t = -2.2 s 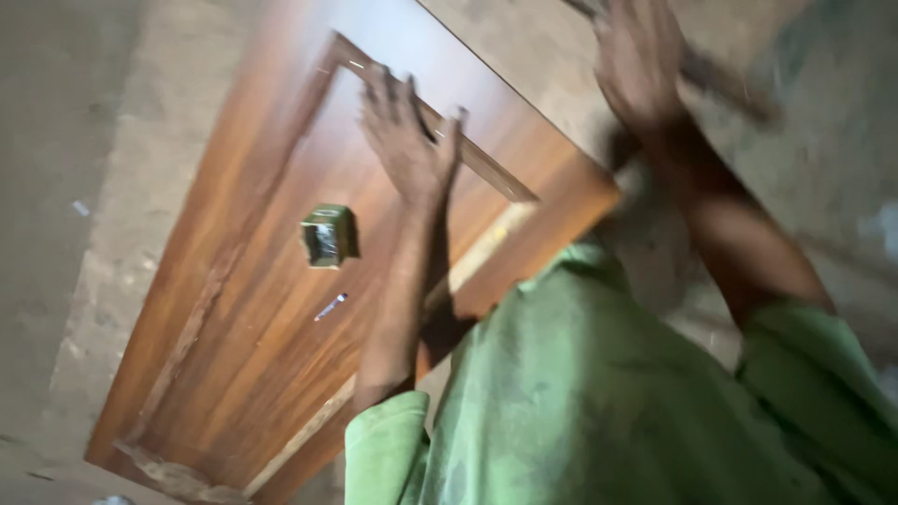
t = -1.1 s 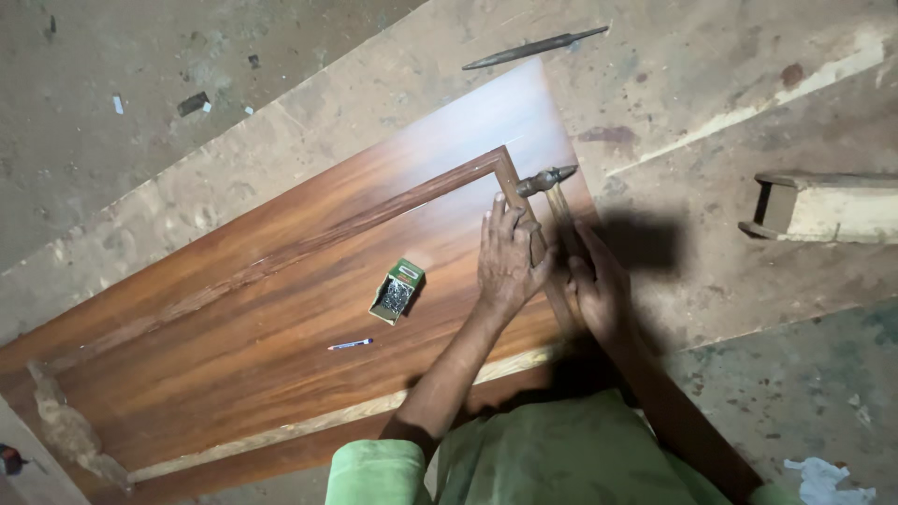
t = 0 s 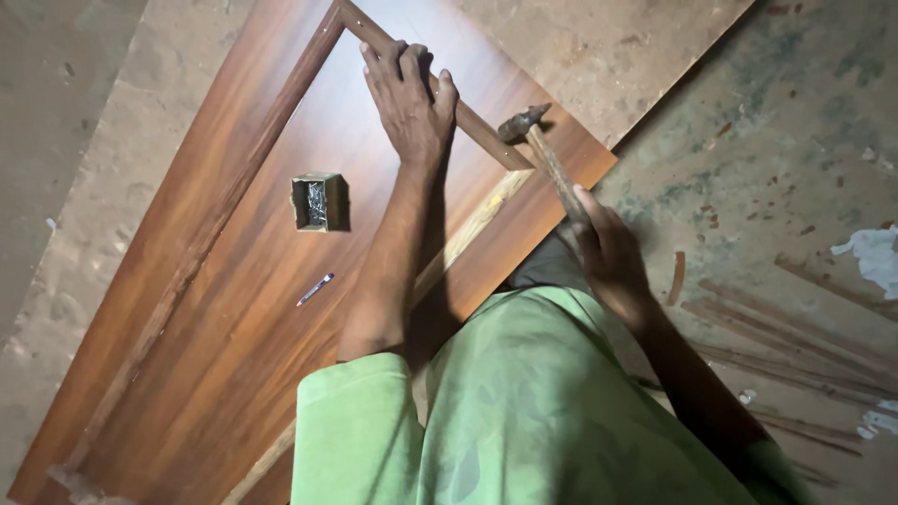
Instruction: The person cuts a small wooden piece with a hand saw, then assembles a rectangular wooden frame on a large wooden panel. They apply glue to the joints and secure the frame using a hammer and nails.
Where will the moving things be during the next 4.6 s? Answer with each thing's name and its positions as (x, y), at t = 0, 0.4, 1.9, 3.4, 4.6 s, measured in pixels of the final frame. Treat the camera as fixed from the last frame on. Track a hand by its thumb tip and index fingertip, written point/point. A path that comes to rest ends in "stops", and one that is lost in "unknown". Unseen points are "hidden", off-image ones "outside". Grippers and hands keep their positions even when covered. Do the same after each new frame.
wooden-handled hammer: (561, 185) (557, 198) (562, 207) (484, 53) (459, 65)
left hand: (445, 75)/(420, 50) (443, 76)/(419, 51) (446, 65)/(424, 46) (419, 30)/(353, 10) (424, 31)/(353, 5)
right hand: (579, 227)/(582, 191) (582, 243)/(577, 207) (587, 242)/(592, 209) (509, 107)/(507, 64) (505, 111)/(489, 68)

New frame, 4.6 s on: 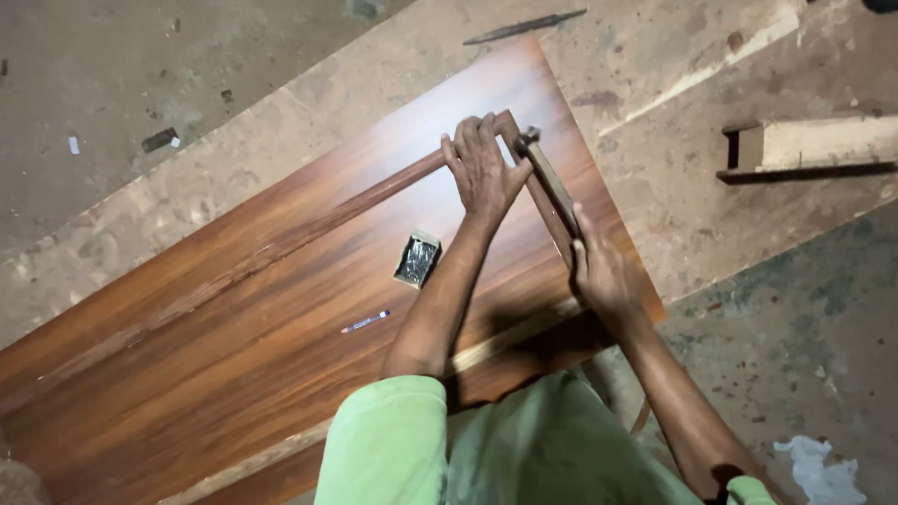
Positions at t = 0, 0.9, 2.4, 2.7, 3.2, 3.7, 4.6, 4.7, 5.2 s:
wooden-handled hammer: (560, 201) (605, 278) (614, 300) (591, 310) (698, 239) (682, 118) (672, 106) stops
short blue pencil: (365, 321) (365, 321) (365, 321) (365, 321) (365, 321) (365, 321) (365, 321) (301, 301) (573, 248)
left hand: (534, 160)/(489, 120) (548, 179)/(490, 120) (543, 177)/(496, 123) (547, 177)/(500, 122) (548, 252)/(556, 219) (553, 294)/(547, 296) (311, 270)/(310, 252) (311, 276)/(300, 253) (479, 286)/(434, 260)
right hand: (582, 250)/(583, 214) (609, 321)/(619, 287) (620, 340)/(640, 313) (599, 340)/(610, 307) (680, 287)/(706, 253) (684, 164)/(697, 130) (607, 277)/(609, 244) (609, 281)/(610, 247) (551, 249)/(533, 249)

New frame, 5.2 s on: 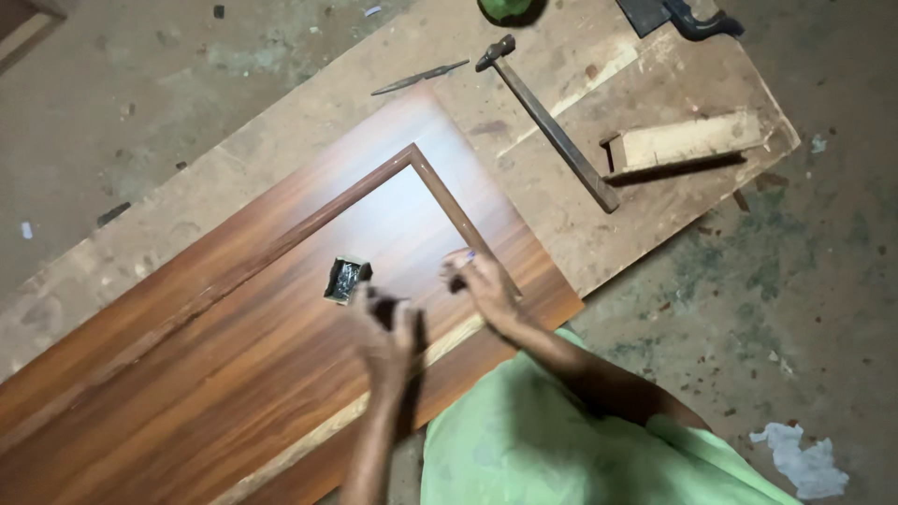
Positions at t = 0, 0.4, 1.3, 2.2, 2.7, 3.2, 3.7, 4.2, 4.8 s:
small green box of nails: (347, 279) (319, 286) outside outside outside outside hidden hidden hidden
short blue pencil: (467, 261) (551, 178) outside outside outside outside outside (644, 320) (689, 174)
left hand: (399, 304)/(356, 284) (340, 296)/(304, 283) outside outside outside outside (401, 495)/(404, 485) (511, 316)/(502, 305) (526, 292)/(510, 280)
right hand: (462, 267)/(448, 269) (545, 180)/(534, 177) outside outside outside outside outside (632, 317)/(635, 304) (603, 210)/(594, 201)

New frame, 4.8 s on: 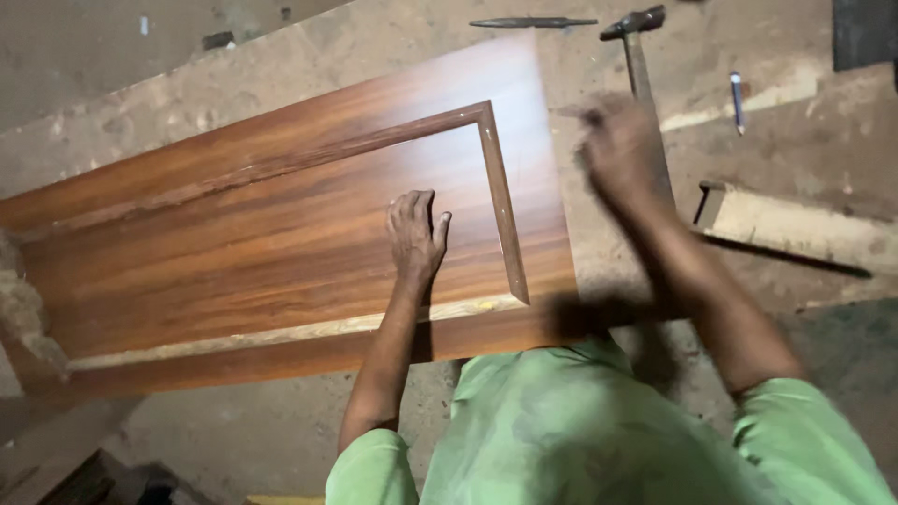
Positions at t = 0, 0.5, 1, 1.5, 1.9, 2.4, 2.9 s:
slim metal file: (532, 22) (532, 22) (532, 22) (552, 129) (568, 215) (589, 323) (570, 236)
left hand: (448, 215)/(427, 191) (454, 218)/(437, 194) (453, 214)/(434, 190) (459, 220)/(441, 195) (456, 222)/(438, 202) (521, 327)/(516, 295) (465, 328)/(461, 310)
right hand: (600, 134)/(595, 115) (483, 151)/(505, 101) (484, 159)/(493, 109) unknown

